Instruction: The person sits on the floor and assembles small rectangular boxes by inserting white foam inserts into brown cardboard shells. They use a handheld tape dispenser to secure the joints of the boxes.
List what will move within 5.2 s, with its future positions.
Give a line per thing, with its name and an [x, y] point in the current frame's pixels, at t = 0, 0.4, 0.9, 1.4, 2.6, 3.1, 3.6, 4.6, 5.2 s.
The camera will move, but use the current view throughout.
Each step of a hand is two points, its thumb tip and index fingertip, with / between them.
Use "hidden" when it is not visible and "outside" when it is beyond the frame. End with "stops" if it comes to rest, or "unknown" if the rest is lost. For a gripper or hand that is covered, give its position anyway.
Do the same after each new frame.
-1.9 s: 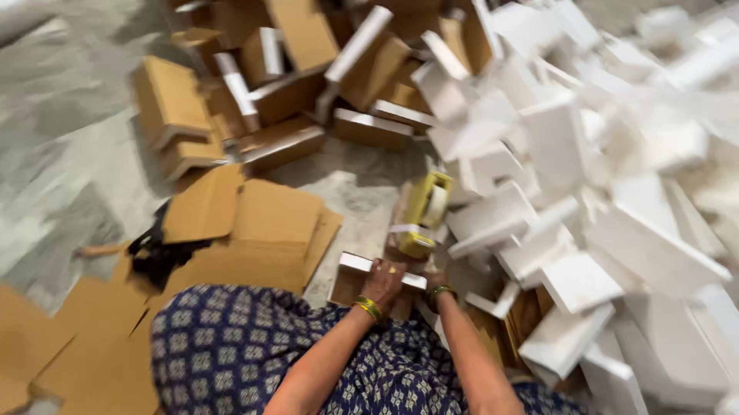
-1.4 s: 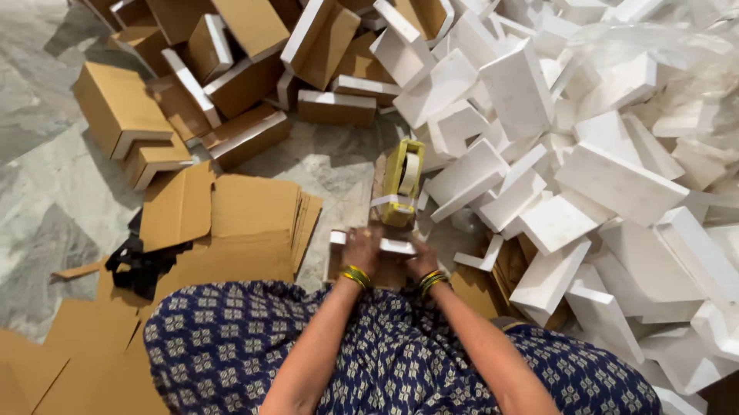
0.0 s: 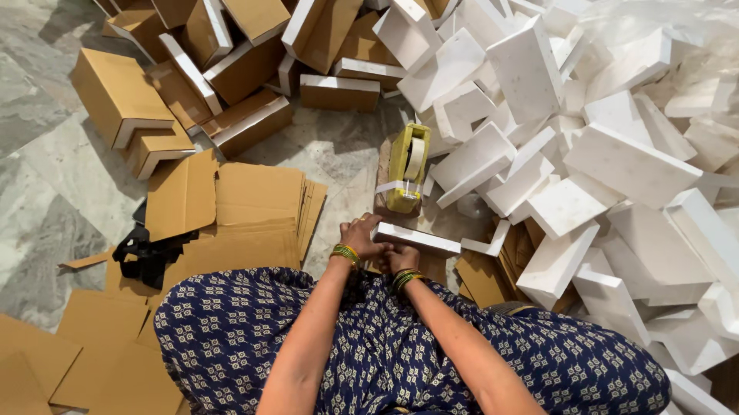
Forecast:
cardboard-covered foam corner piece: [413, 247] [404, 245] [410, 255] [405, 267] [406, 228] [400, 224] hidden hidden hidden
white L-shaped foam insert: [464, 112] [464, 112] [464, 112] [464, 112] [464, 112] [464, 112] [464, 112] [440, 144] [385, 248]
creased brown cardboard sheet: [259, 198] [259, 198] [259, 198] [259, 198] [259, 198] [259, 198] [259, 198] [259, 199] [271, 208]
left hand: [384, 244]/[382, 219] [376, 243]/[382, 224] [383, 243]/[385, 231] [378, 252]/[389, 232] [371, 234]/[368, 218] [358, 234]/[340, 207] [315, 204]/[305, 192] [287, 239]/[284, 226] [231, 166]/[229, 166]
right hand: [386, 250]/[382, 248] [403, 224]/[410, 222] [393, 235]/[399, 228] [402, 224]/[402, 225] [442, 216]/[444, 206] [428, 203]/[428, 190] outside [470, 130]/[477, 111] [374, 220]/[376, 187]

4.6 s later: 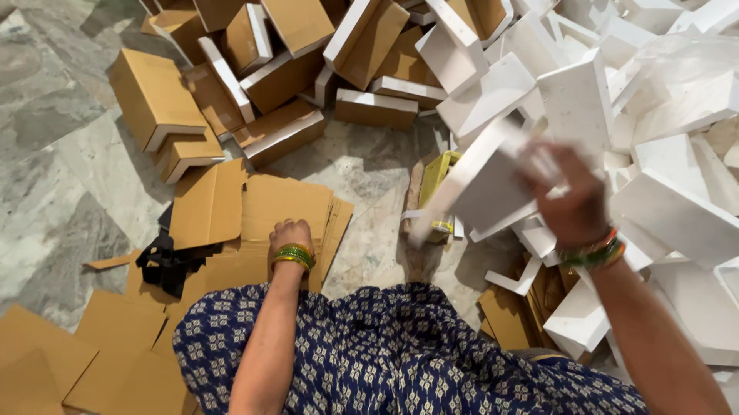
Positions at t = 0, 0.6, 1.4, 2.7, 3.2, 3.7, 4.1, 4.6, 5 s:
white L-shaped foam insert: [485, 182] [409, 280] [414, 279] [401, 253] [413, 273] [412, 268] [412, 265] stops
creased brown cardboard sheet: [285, 214] [307, 267] [372, 245] [392, 245] [365, 286] [372, 268] [365, 259] [367, 262] [371, 254]
brown cardboard sheet: [25, 383] [25, 383] [25, 383] [25, 383] [25, 383] [25, 383] [25, 383] outside outside
left hand: [306, 248]/[304, 234] [262, 178]/[260, 178] [324, 227]/[331, 210] [352, 255]/[365, 221] [386, 265]/[391, 245] [362, 240]/[345, 217] [94, 340]/[33, 357] [64, 377]/[12, 390] [39, 365]/[16, 369]
right hand: [521, 172]/[532, 152] [401, 248]/[407, 214] [438, 227]/[428, 221] [453, 238]/[449, 220] [449, 275]/[448, 252] [441, 268]/[444, 251] stops

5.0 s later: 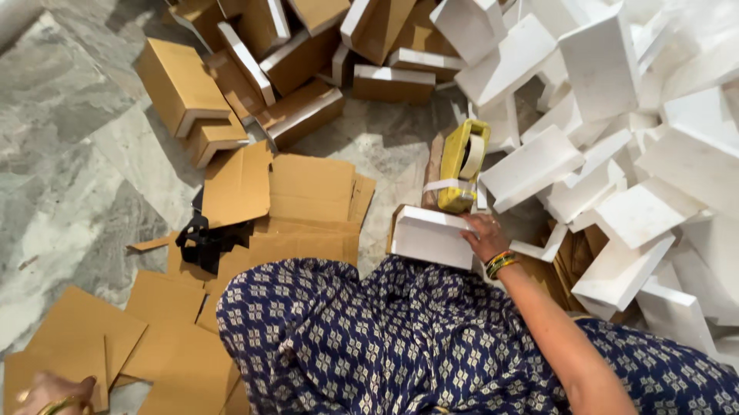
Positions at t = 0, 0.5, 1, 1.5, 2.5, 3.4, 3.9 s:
white L-shaped foam insert: [434, 236] [439, 239] [444, 237] [454, 238] [430, 259] [436, 222] [434, 226]
creased brown cardboard sheet: [394, 227] [397, 234] [403, 228] [422, 207] [427, 208] [435, 211] hidden
brown cardboard sheet: [52, 375] [31, 360] outside [442, 242] stops
left hand: [103, 375]/[83, 380] [68, 370]/[53, 374] [22, 343]/[9, 337] [382, 242]/[376, 234] [399, 235]/[395, 218] [394, 241]/[381, 210] [404, 231]/[398, 214]
right hand: [462, 234]/[465, 217] [465, 234]/[466, 216] [469, 230]/[472, 212] [461, 226]/[464, 208] [456, 234]/[461, 216] [458, 244]/[483, 216] [455, 237]/[466, 225]

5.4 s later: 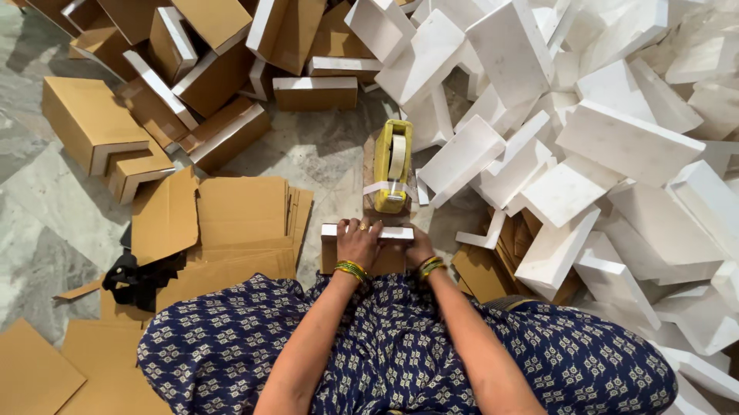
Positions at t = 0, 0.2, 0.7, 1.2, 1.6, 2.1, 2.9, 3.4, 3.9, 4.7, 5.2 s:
white L-shaped foam insert: [369, 233] [366, 236] [365, 236] [362, 239] [364, 238] [363, 238] [383, 234] [393, 231] [395, 235] [406, 236] [393, 239]
brown cardboard sheet: [369, 256] [367, 259] [362, 261] [358, 265] [362, 264] [361, 262] [378, 258] [392, 256] [396, 260] [398, 260] [402, 264]
left hand: [381, 244]/[379, 223] [381, 248]/[378, 228] [382, 250]/[376, 228] [385, 252]/[372, 230] [388, 251]/[373, 230] [387, 251]/[373, 229] [397, 251]/[387, 228] [358, 239]/[361, 215] [362, 239]/[370, 221] [367, 245]/[370, 221] [370, 247]/[374, 227]
right hand: [396, 245]/[398, 224] [418, 208]/[418, 195] [402, 245]/[404, 240] [392, 255]/[399, 247] [420, 223]/[420, 224] [397, 212]/[401, 214] [420, 251]/[411, 232] [436, 245]/[431, 230] [393, 192]/[395, 190] [387, 248]/[388, 249] [385, 220]/[391, 217]

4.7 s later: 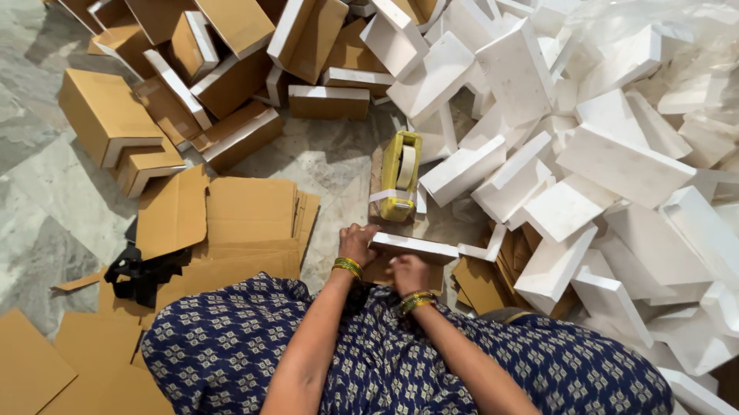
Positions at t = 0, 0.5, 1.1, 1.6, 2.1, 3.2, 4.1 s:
white L-shaped foam insert: [413, 246] [400, 248] [408, 245] [401, 192] [354, 233] [368, 235] [363, 234]
brown cardboard sheet: [404, 269] [407, 274] [407, 271] [401, 230] [377, 254] [364, 259] [357, 259]
left hand: [374, 252]/[379, 228] [377, 254]/[383, 235] [391, 255]/[392, 233] [384, 236]/[370, 209] [380, 235]/[387, 212] [391, 246]/[400, 230] [391, 250]/[389, 230]
right hand: [395, 256]/[395, 257] [393, 229]/[398, 226] [397, 227]/[404, 223] [413, 220]/[423, 209] [399, 254]/[425, 203] [414, 195]/[411, 192] [401, 262]/[403, 252]

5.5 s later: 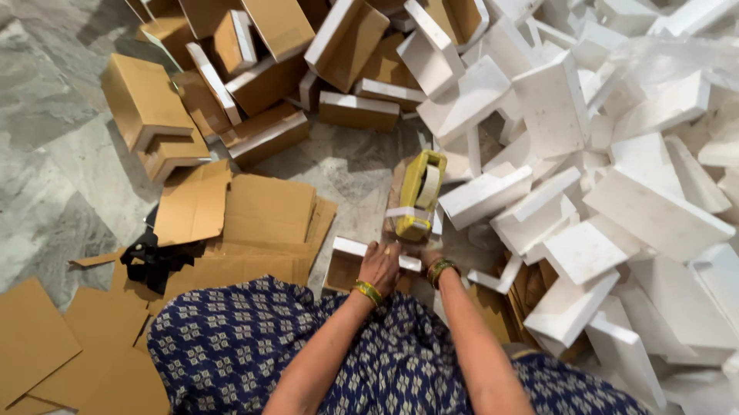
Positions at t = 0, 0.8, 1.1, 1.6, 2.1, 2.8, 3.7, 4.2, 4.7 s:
white L-shaped foam insert: [374, 254] [408, 252] [409, 261] [405, 255] [430, 259] [422, 252] [405, 266] [407, 283] [411, 303]
creased brown cardboard sheet: hidden [409, 243] hidden hidden hidden hidden hidden hidden [412, 285]
brown cardboard sheet: [365, 274] [401, 279] [403, 287] [401, 281] [412, 280] [405, 278] [402, 291] [401, 303] [400, 318]
left hand: [399, 270]/[398, 246] [371, 259]/[376, 239] [378, 262]/[384, 242] [382, 257]/[391, 240] [391, 259]/[401, 239] [395, 252]/[403, 232] [384, 271]/[389, 251] [383, 285]/[384, 267] [383, 289]/[395, 274]
right hand: [406, 246]/[409, 251] [436, 275]/[435, 253] [424, 266]/[434, 245] [412, 257]/[413, 255] [390, 260]/[396, 260] [413, 239]/[426, 232] [398, 248]/[400, 247] [389, 265]/[409, 257] [403, 263]/[407, 266]

